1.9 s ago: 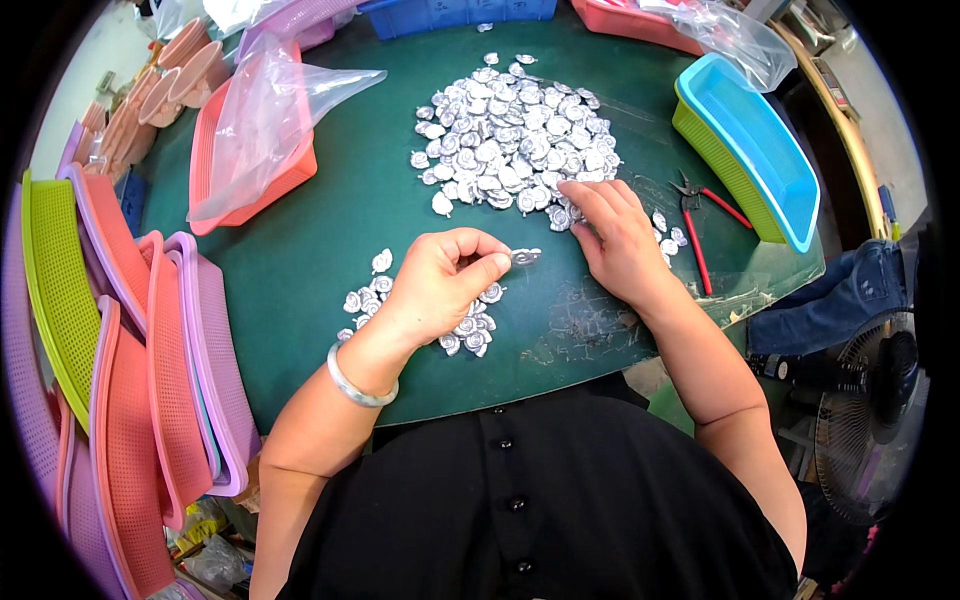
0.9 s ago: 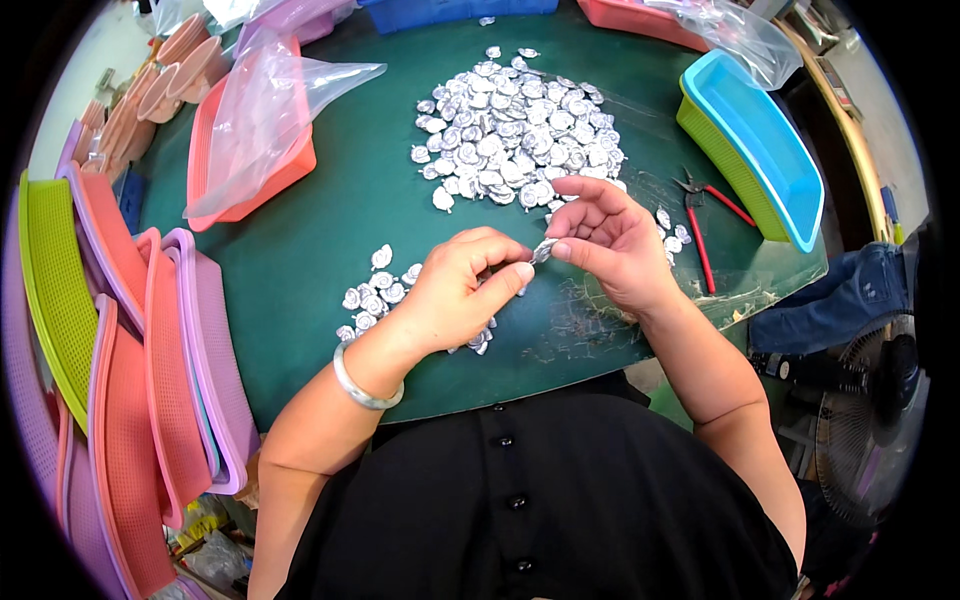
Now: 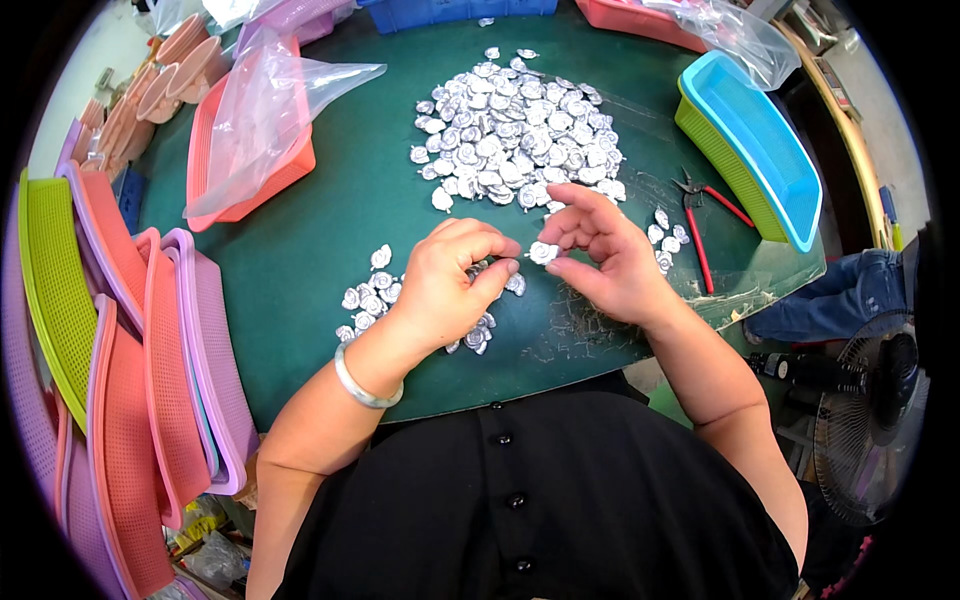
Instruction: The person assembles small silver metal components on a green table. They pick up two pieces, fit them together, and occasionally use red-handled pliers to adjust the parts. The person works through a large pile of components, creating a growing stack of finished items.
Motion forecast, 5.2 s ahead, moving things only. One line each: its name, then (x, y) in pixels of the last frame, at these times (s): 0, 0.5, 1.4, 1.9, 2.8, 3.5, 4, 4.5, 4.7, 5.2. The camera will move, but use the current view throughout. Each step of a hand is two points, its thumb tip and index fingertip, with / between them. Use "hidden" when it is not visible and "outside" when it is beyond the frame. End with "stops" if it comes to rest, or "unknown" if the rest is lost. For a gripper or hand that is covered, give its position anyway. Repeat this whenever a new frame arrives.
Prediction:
silver rose-shaped metal piece: (543, 252) (555, 221) (529, 249) (527, 251) (534, 297) stops
silver rose-shaped metal piece: hidden hidden hidden hidden (547, 240) (536, 248) (529, 255) (533, 256) (531, 258) (525, 283)
left hand: (507, 268)/(511, 256) (508, 267)/(509, 256) (512, 266)/(518, 264) (510, 262)/(512, 258) (502, 276)/(503, 265) (502, 269)/(503, 254) (509, 263)/(510, 256) (517, 270)/(522, 255) (516, 270)/(520, 254) (512, 290)/(507, 281)
right hand: (553, 268)/(546, 192) (621, 258)/(605, 214) (549, 261)/(536, 204) (559, 253)/(554, 183) (565, 248)/(548, 191) (562, 248)/(544, 200) (549, 257)/(549, 191) (555, 257)/(554, 198) (552, 264)/(551, 197) (552, 228)/(528, 175)

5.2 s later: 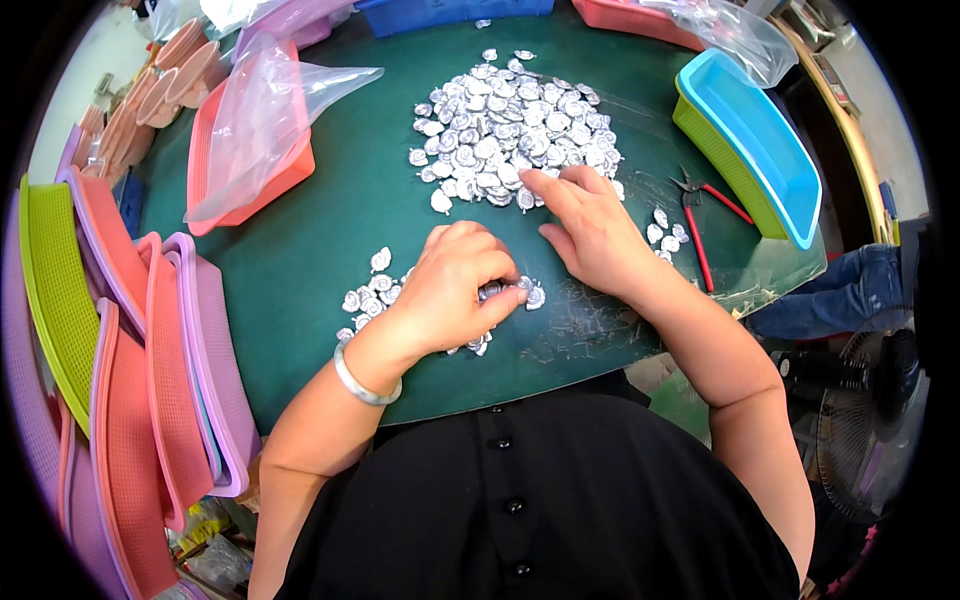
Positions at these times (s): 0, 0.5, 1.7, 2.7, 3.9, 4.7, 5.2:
silver rose-shaped metal piece: (525, 198) (512, 217) (494, 267) (493, 263) hidden hidden hidden
silver rose-shaped metal piece: hidden hidden (529, 223) (509, 235) (492, 257) stops
silver rose-shaped metal piece: hidden hidden hidden (546, 205) (524, 219) (507, 232) (501, 238)
left hand: (511, 291)/(507, 282) (484, 253)/(483, 236) (477, 260)/(466, 250) (493, 241)/(497, 216) (471, 252)/(487, 246) (482, 246)/(486, 232) (480, 239)/(480, 239)
right hand: (551, 229)/(526, 176) (530, 217)/(501, 182) (547, 226)/(524, 168) (566, 207)/(536, 171) (549, 230)/(519, 187) (524, 223)/(504, 181) (550, 236)/(513, 196)

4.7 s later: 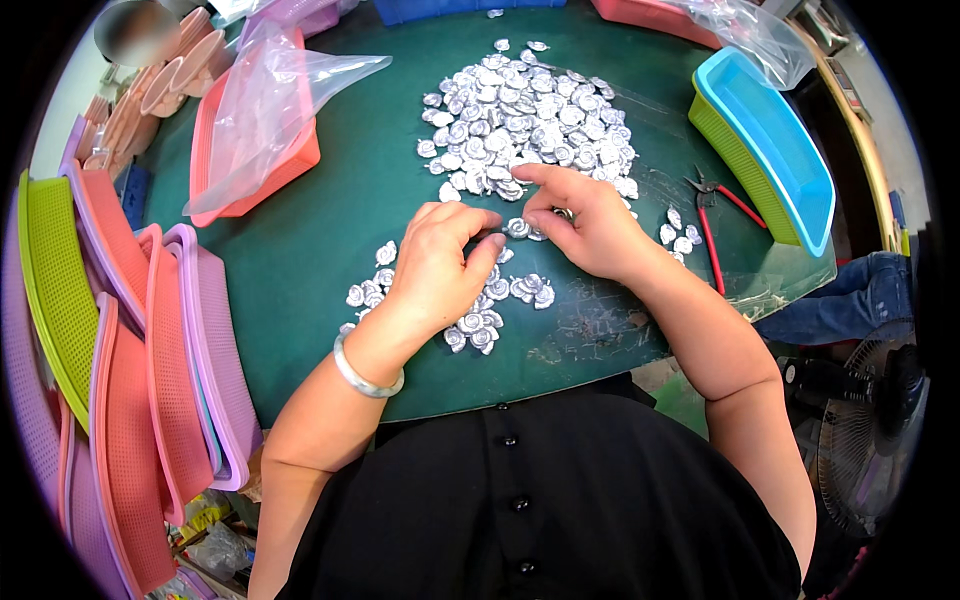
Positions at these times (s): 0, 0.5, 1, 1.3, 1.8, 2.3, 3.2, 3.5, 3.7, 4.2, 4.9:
silver rose-shaped metal piece: (518, 228) (511, 234) (517, 265) (517, 265) (517, 265) (517, 265) (517, 265) (517, 265) (517, 265) (517, 265) hidden
silver rose-shaped metal piece: (535, 232) (535, 232) (528, 232) (524, 241) (508, 236) (501, 203) (525, 229) (545, 263) stops
silver rose-shaped metal piece: hidden hidden hidden hidden (565, 211) hidden hidden (551, 222) (551, 222) (540, 229) (528, 276)
left hand: (491, 241)/(495, 227) (490, 234)/(489, 234) (499, 253)/(500, 245) (502, 244)/(502, 239) (493, 235)/(496, 243) (486, 212)/(494, 206) (503, 244)/(509, 242) (494, 238)/(498, 228) (495, 241)/(500, 230) (499, 243)/(503, 228) (506, 263)/(512, 260)
right hand: (535, 218)/(515, 175) (561, 233)/(525, 191) (547, 229)/(523, 177) (549, 228)/(523, 176) (585, 225)/(552, 180) (551, 227)/(534, 162) (546, 236)/(522, 172) (570, 240)/(538, 196) (567, 230)/(541, 185) (553, 228)/(535, 172) (574, 194)/(545, 152)

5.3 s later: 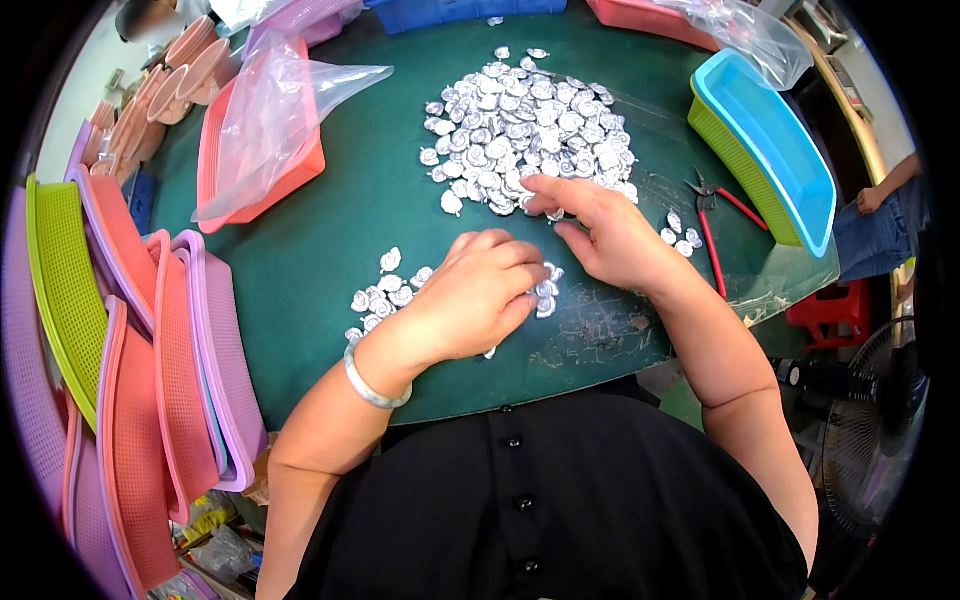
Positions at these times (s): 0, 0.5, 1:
silver rose-shaped metal piece: (545, 306) (539, 347) (539, 347)
silver rose-shaped metal piece: (552, 273) (548, 311) (548, 311)
silver rose-shaped metal piece: (555, 213) (553, 225) (540, 239)
left hand: (531, 302)/(545, 280) (522, 301)/(524, 300) (505, 265)/(506, 260)
right hand: (567, 224)/(533, 180) (570, 228)/(537, 185) (559, 240)/(527, 208)

